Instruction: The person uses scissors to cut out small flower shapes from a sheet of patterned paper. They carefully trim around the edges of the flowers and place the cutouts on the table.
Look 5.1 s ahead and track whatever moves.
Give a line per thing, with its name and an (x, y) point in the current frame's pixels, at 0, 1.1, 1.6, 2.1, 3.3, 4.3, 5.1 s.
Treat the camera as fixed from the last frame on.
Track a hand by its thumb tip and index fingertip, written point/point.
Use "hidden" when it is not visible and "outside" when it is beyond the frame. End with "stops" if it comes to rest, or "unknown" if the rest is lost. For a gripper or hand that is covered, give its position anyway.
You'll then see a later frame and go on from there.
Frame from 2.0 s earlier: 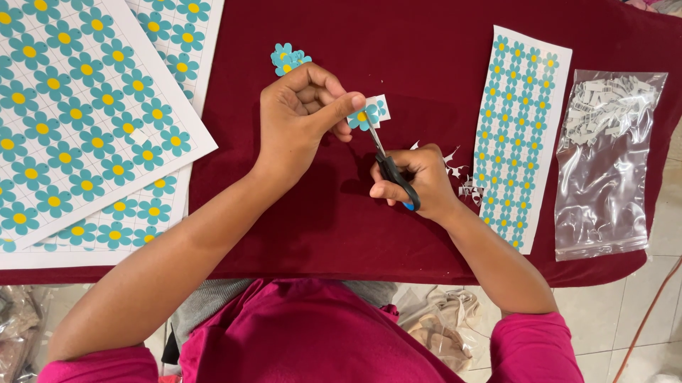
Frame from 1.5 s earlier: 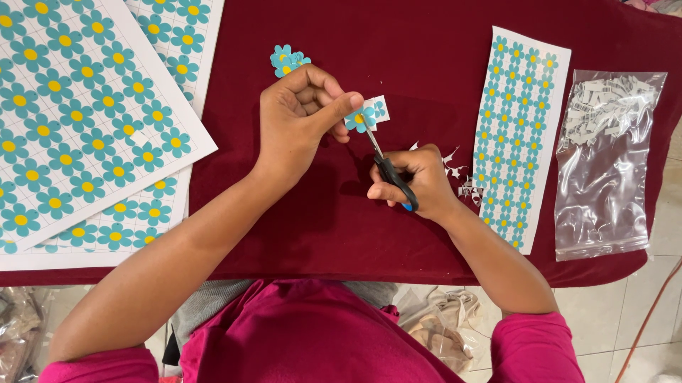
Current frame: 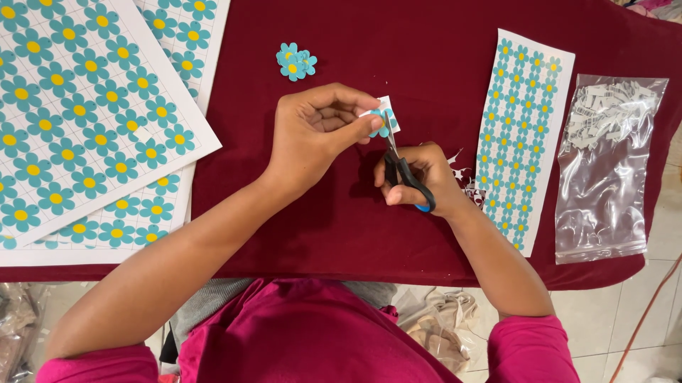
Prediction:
left hand: (382, 119)/(381, 102) (378, 124)/(374, 119) (380, 133)/(371, 131) (379, 132)/(372, 131) (377, 128)/(370, 116) (374, 120)/(375, 108) (366, 105)/(364, 95)
right hand: (380, 201)/(375, 187) (386, 201)/(374, 182) (387, 191)/(375, 180) (391, 194)/(379, 182) (372, 177)/(377, 179) stops

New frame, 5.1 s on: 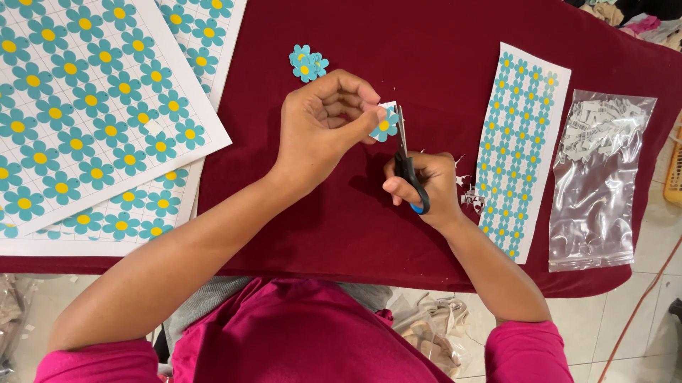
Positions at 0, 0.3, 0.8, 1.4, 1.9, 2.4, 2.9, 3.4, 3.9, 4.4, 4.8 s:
black and blue scissors: (405, 159) (404, 159) (403, 159) (405, 157) (403, 160) (399, 161) (399, 163) (406, 162) (432, 177) (420, 220) (402, 243)
blue paper flower with white edge: (384, 124) (378, 121) (378, 111) (385, 116) (386, 115) (383, 113) (381, 114) (385, 118) (399, 137) (400, 186) (393, 211)
left hand: (379, 109)/(378, 99) (384, 103)/(376, 103) (378, 109)/(389, 86) (385, 122)/(392, 94) (381, 113)/(381, 94) (384, 110)/(382, 88) (380, 104)/(380, 91) (386, 114)/(384, 95) (403, 145)/(387, 137) (406, 195)/(392, 176) (398, 222)/(384, 203)
right hand: (377, 179)/(385, 191) (379, 181)/(399, 202) (374, 179)/(385, 190) (372, 180)/(379, 184) (373, 185)/(384, 190) (376, 187)/(389, 195) (372, 188)/(387, 194) (372, 191)/(381, 190) (397, 204)/(389, 197) (379, 257)/(391, 245) (362, 273)/(378, 258)

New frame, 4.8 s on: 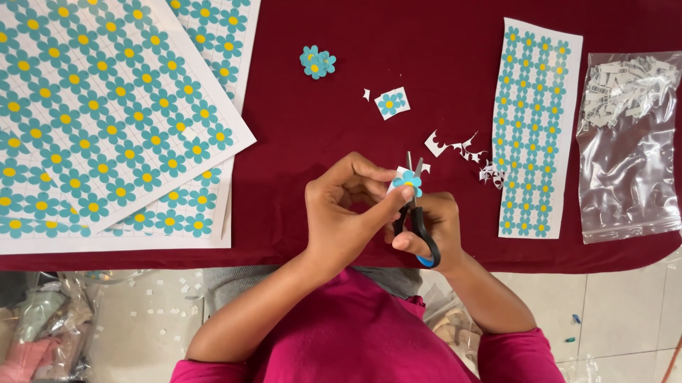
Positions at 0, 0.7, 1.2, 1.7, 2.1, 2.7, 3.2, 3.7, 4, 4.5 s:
black and blue scissors: (413, 205) (407, 211) (427, 195) (462, 140) (472, 139) (472, 139) (479, 143) (532, 150) (543, 136) (515, 128)
blue paper flower with white edge: (406, 183) (398, 187) (373, 172) (345, 162) (352, 168) (375, 163) (374, 147) (374, 147) (374, 147) (368, 148)
small white paper scrap: (367, 95) (367, 95) (367, 95) (367, 95) (367, 95) (367, 95) (367, 94) (443, 161) (451, 163) (451, 163)
left hand: (410, 191)/(396, 176) (399, 194)/(394, 174) (367, 172)/(373, 156) (335, 159)/(345, 144) (342, 161)/(343, 151) (366, 152)/(372, 144) (363, 91)/(368, 89) (440, 152)/(441, 162) (443, 151)/(437, 156) (361, 149)/(367, 131)
right hand: (382, 242)/(397, 232) (376, 243)/(387, 235) (395, 208)/(407, 202) (464, 160)/(480, 140) (371, 167)/(366, 158) (437, 157)/(430, 147) (459, 159)/(472, 131) (513, 155)/(516, 155) (526, 140)/(529, 130) (513, 125)/(510, 119)

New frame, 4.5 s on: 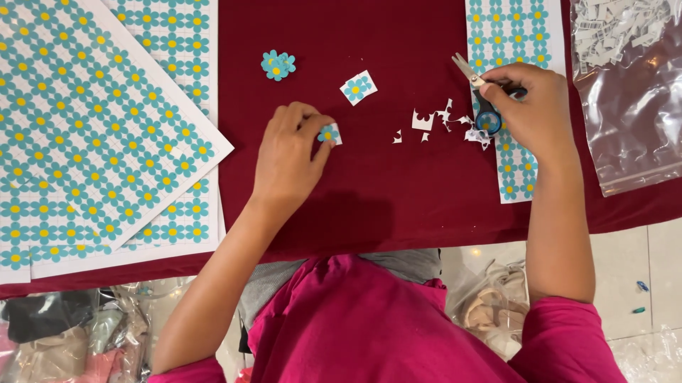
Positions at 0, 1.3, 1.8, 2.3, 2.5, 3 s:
blue paper flower with white edge: (329, 135) (366, 145) (382, 157) (405, 132) (411, 123) (398, 119)
left hand: (329, 138)/(331, 119) (358, 155)/(362, 132) (382, 171)/(376, 140) (291, 77)/(290, 61) (282, 72)/(274, 45) (269, 63)/(267, 51)
right hand: (484, 85)/(480, 78) (406, 141)/(409, 133) (388, 163)/(390, 173) (408, 135)/(412, 139) (416, 127)/(420, 130) (406, 123)/(409, 126)

